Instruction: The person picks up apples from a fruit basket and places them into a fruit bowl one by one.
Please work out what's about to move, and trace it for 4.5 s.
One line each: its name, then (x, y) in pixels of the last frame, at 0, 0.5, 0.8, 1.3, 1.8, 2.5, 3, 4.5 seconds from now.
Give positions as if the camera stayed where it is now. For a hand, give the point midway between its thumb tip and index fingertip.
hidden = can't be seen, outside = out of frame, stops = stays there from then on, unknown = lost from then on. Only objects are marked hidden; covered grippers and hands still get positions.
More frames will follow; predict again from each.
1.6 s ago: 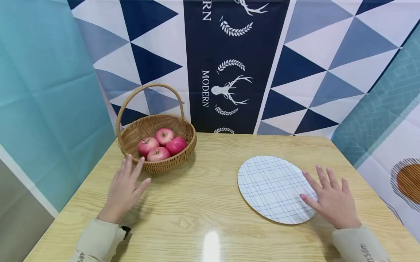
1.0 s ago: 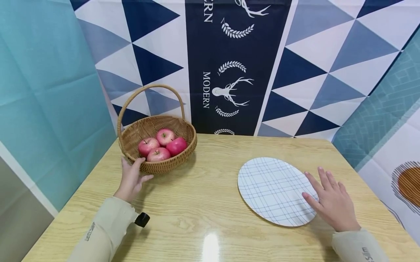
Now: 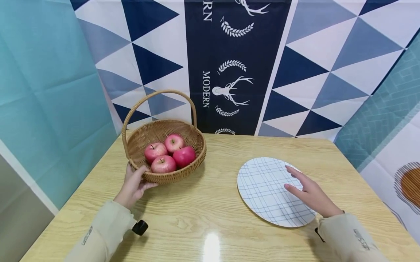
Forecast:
wicker basket with handle: (165, 148) (182, 160) (191, 167) stops
red apple: (184, 156) (201, 170) (209, 176) stops
pinkish red apple: (174, 143) (190, 153) (197, 158) stops
pinkish red apple: (156, 152) (170, 162) (176, 169) stops
left hand: (148, 164) (160, 176) (167, 184) (155, 175) (150, 135) (167, 134) stops
right hand: (292, 176) (284, 174) (283, 174) (276, 170) (262, 159) (237, 152) (219, 156) (212, 159)

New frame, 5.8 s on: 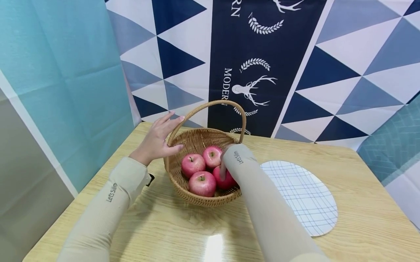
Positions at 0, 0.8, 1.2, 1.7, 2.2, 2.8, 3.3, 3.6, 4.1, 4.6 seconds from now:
red apple: (224, 177) (220, 159) (223, 150) (233, 147) (247, 148) (287, 150) (308, 154) (312, 151) (299, 149) (289, 157)
right hand: (231, 172) (226, 158) (226, 149) (239, 147) (252, 149) (290, 151) (312, 156) (314, 153) (303, 148) (292, 155)

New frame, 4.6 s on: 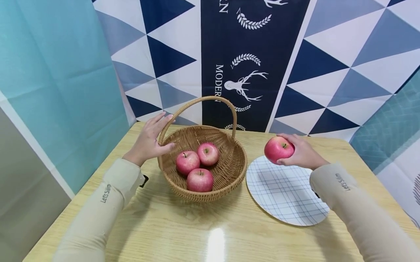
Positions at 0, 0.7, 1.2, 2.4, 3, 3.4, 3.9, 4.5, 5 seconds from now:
red apple: (280, 150) (276, 159) (273, 162) stops
right hand: (283, 149) (281, 157) (278, 160) (284, 152) (276, 146) (264, 140) (235, 143) (212, 135) (210, 140)

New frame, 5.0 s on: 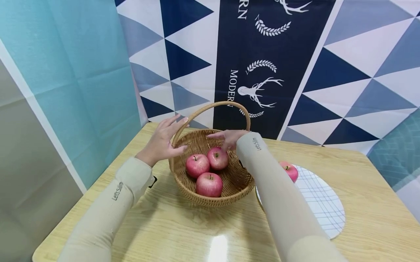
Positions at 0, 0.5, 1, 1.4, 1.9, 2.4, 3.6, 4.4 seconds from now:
pinkish red apple: (218, 159) (218, 159) (219, 159) (218, 159) (219, 160) (216, 154) (227, 143) (235, 145)
left hand: (193, 132) (193, 133) (198, 135) (207, 140) (207, 141) (210, 143) (207, 142) (205, 143)
right hand: (221, 145) (221, 152) (223, 157) (224, 157) (224, 162) (217, 155) (231, 142) (238, 144)

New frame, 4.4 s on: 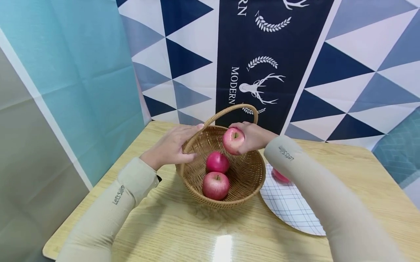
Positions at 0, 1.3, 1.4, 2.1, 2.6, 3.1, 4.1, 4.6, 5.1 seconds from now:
pinkish red apple: (235, 141) (308, 151) (312, 153) (341, 165) (339, 167) (321, 166) (314, 172) stops
right hand: (239, 141) (308, 152) (313, 153) (343, 160) (346, 166) (330, 165) (321, 170) (320, 158) (300, 136)

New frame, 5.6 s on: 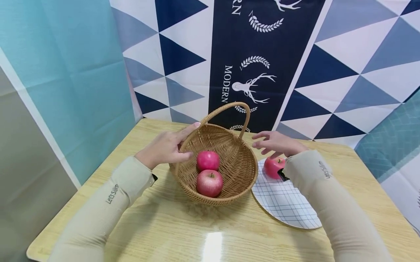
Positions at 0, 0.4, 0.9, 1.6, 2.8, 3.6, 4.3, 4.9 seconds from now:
pinkish red apple: (208, 161) (208, 161) (208, 161) (207, 161) (205, 155) (208, 146) (228, 139) (257, 137)
right hand: (258, 142) (234, 144) (217, 144) (210, 155) (210, 158) (213, 148) (234, 141) (260, 142)

